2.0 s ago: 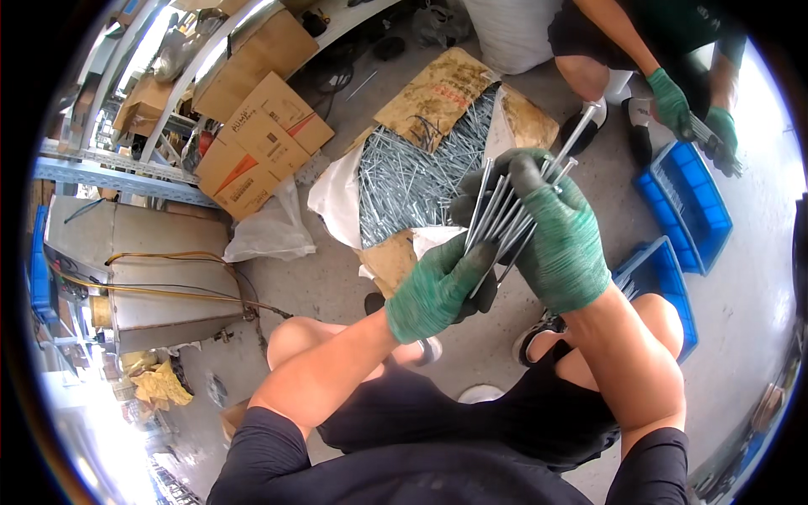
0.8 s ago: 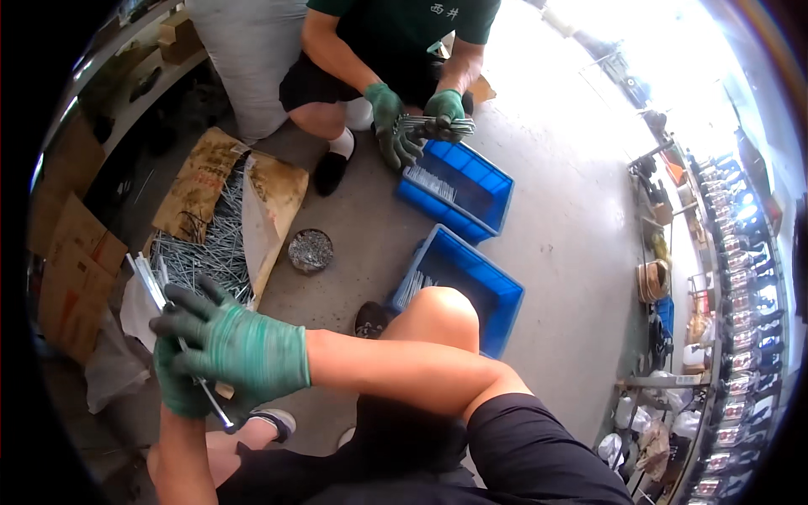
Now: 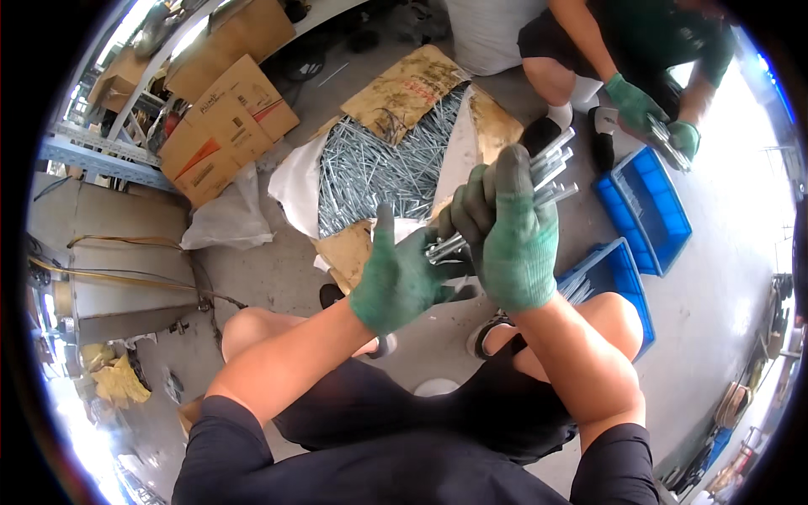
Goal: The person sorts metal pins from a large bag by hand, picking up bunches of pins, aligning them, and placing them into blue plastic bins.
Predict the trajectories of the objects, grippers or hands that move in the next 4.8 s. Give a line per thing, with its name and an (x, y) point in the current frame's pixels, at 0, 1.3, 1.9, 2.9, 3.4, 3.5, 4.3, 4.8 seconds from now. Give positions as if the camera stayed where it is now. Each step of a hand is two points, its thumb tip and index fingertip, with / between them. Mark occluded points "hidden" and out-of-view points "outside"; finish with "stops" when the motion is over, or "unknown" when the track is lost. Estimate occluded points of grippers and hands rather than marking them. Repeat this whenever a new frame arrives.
bunch of long silver metal pins: (502, 206) (451, 350) (458, 210) (435, 250) (380, 184) (359, 185) (372, 195) (388, 202)
left hand: (381, 194)/(468, 217) (298, 185)/(309, 177) (373, 186)/(413, 211) (435, 307)/(435, 292) (387, 207)/(396, 215) (370, 206)/(377, 213) (385, 211)/(381, 227) (398, 216)/(399, 228)
right hand: (514, 147)/(495, 201) (440, 353)/(441, 350) (443, 172)/(445, 174) (435, 182)/(447, 263) (515, 193)/(515, 184) (510, 206)/(510, 195) (505, 201)/(504, 196) (522, 191)/(522, 195)

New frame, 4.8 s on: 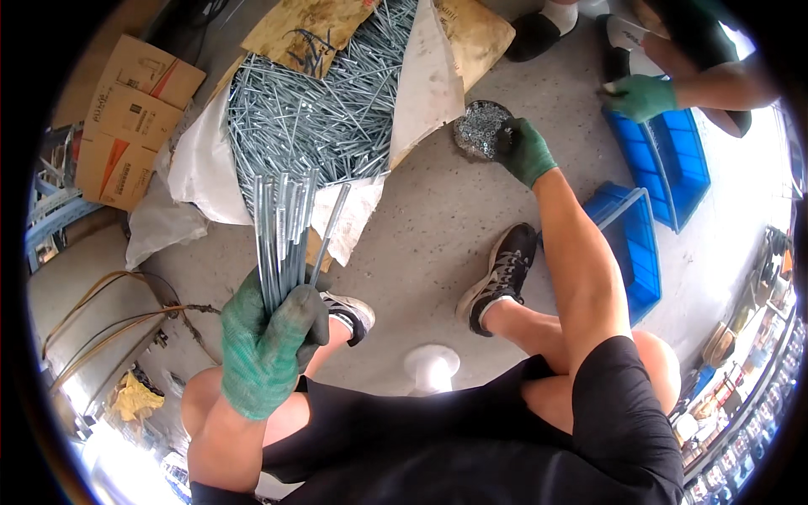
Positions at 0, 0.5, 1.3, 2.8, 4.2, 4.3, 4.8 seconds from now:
bunch of long silver metal pins: (284, 255) (322, 275) (293, 320) (329, 316) (340, 319) (326, 321) (328, 353)
left hand: (305, 287)/(316, 288) (337, 318)/(348, 304) (320, 362)/(319, 340) (352, 372)/(374, 350) (363, 370)/(350, 311) (348, 377)/(335, 316) (350, 393)/(350, 348)
right hand: (506, 123)/(506, 128) (511, 118)/(497, 112) (465, 329)/(419, 266) (522, 384)/(451, 302) (539, 326)/(479, 308) (517, 324)/(452, 297) (448, 327)/(427, 314)

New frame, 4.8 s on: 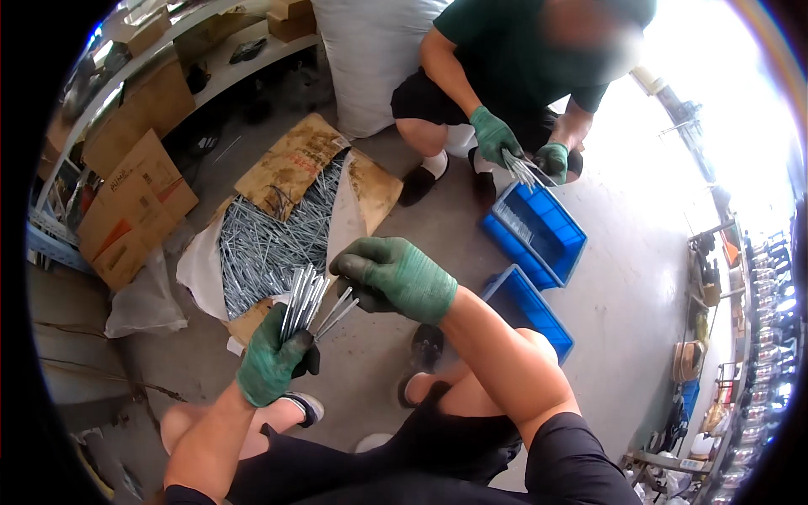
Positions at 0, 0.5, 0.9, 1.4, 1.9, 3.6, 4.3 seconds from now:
bunch of long silver metal pins: (300, 313) (310, 305) (308, 310) (313, 317) (319, 319) (322, 323) (314, 322)
left hand: (309, 335)/(310, 318) (311, 332)/(311, 317) (316, 334)/(315, 327) (318, 340)/(315, 334) (313, 336)/(321, 324) (316, 346)/(320, 322) (308, 334)/(311, 329)
right hand: (343, 262)/(340, 277) (345, 266)/(339, 271) (347, 264)/(336, 268) (344, 279)/(342, 288) (349, 273)/(338, 274) (363, 283)/(345, 282) (351, 283)/(339, 282)

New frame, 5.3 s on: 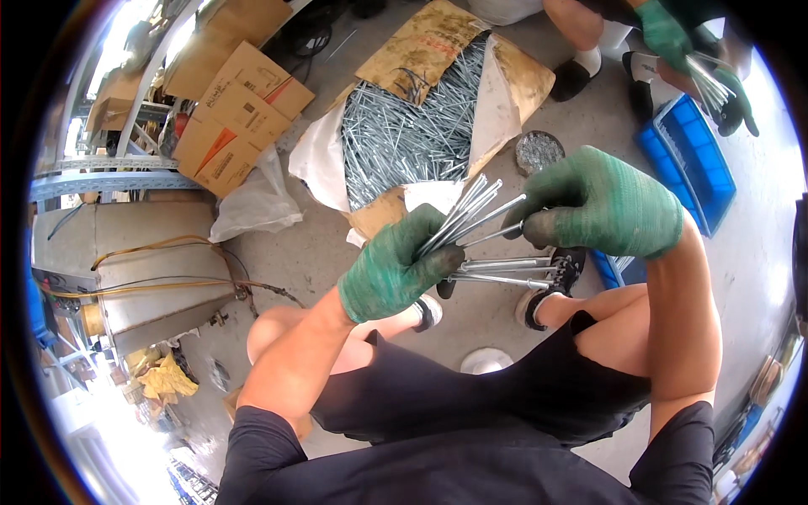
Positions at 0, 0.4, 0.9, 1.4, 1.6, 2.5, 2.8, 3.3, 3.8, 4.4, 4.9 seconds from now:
handful of small metal nuts: hidden hidden hidden hidden hidden hidden (537, 185) (527, 179) (517, 174) hidden hidden
left hand: (457, 254)/(453, 244) (459, 269)/(458, 259) (454, 246)/(450, 248) (455, 242)/(453, 240) (458, 249)/(456, 246) (455, 255)/(459, 259) (455, 248)/(460, 257) (456, 254)/(458, 266) (458, 247)/(459, 265) (465, 248)/(467, 260) (461, 251)/(469, 255)
right hand: (537, 231)/(521, 223) (542, 243)/(522, 231) (536, 175)/(511, 179) (530, 197)/(512, 192) (530, 210)/(510, 204) (532, 221)/(514, 207) (548, 182)/(521, 189) (542, 166)/(518, 164) (525, 162)/(506, 162) (526, 167)/(505, 172) (530, 175)/(511, 181)

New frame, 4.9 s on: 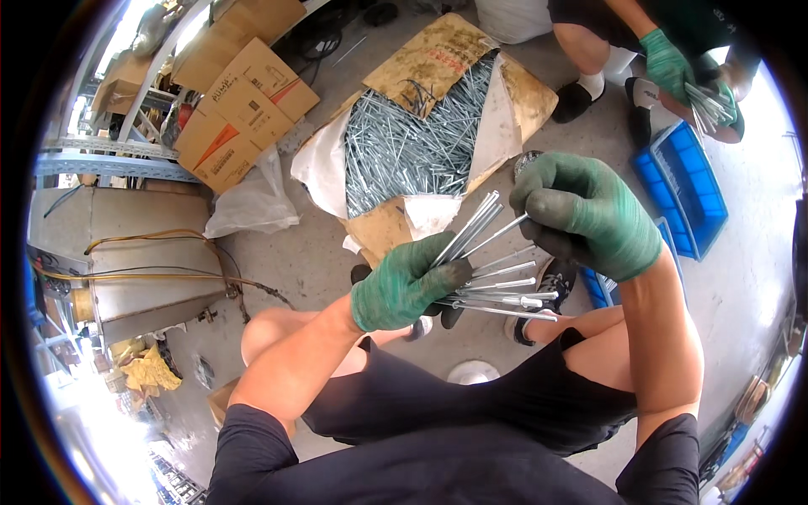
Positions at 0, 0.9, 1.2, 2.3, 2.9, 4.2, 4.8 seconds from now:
left hand: (463, 267)/(469, 271) (460, 265)/(470, 258) (460, 265)/(469, 257) (464, 265)/(464, 267) (461, 270)/(465, 275) (465, 298)/(467, 275) (469, 256)/(468, 283)
right hand: (536, 201)/(516, 204) (542, 192)/(514, 190) (539, 198)/(513, 193) (538, 204)/(515, 203) (530, 206)/(512, 202) (537, 213)/(522, 211) (543, 182)/(524, 177)

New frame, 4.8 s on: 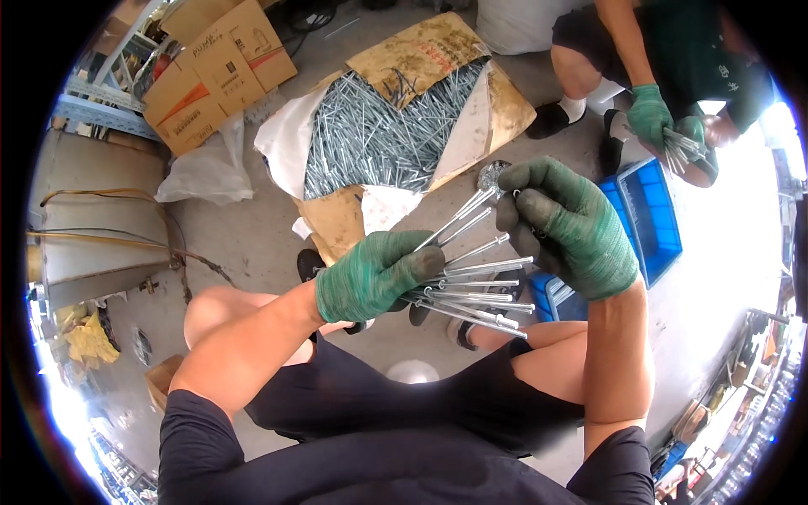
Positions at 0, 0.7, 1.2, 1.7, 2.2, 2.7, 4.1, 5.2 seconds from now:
bunch of long silver metal pins: (460, 273) (458, 276) (465, 273) (464, 264) (463, 262) (455, 277) (451, 282) (458, 299)
handful of small metal nuts: hidden hidden (514, 235) (520, 224) (525, 214) (529, 239) hidden hidden
left hand: (439, 258)/(430, 285) (441, 262)/(431, 291) (452, 257)/(441, 285) (445, 270)/(436, 280) (444, 244)/(434, 280) (438, 273)/(437, 278) (423, 293)/(423, 278) (439, 284)/(427, 308)
right hand: (527, 196)/(507, 188) (510, 216)/(494, 210) (514, 208)/(499, 211) (515, 205)/(493, 195) (521, 185)/(498, 193) (524, 204)/(501, 196) (508, 219)/(482, 212) (511, 211)/(491, 209)

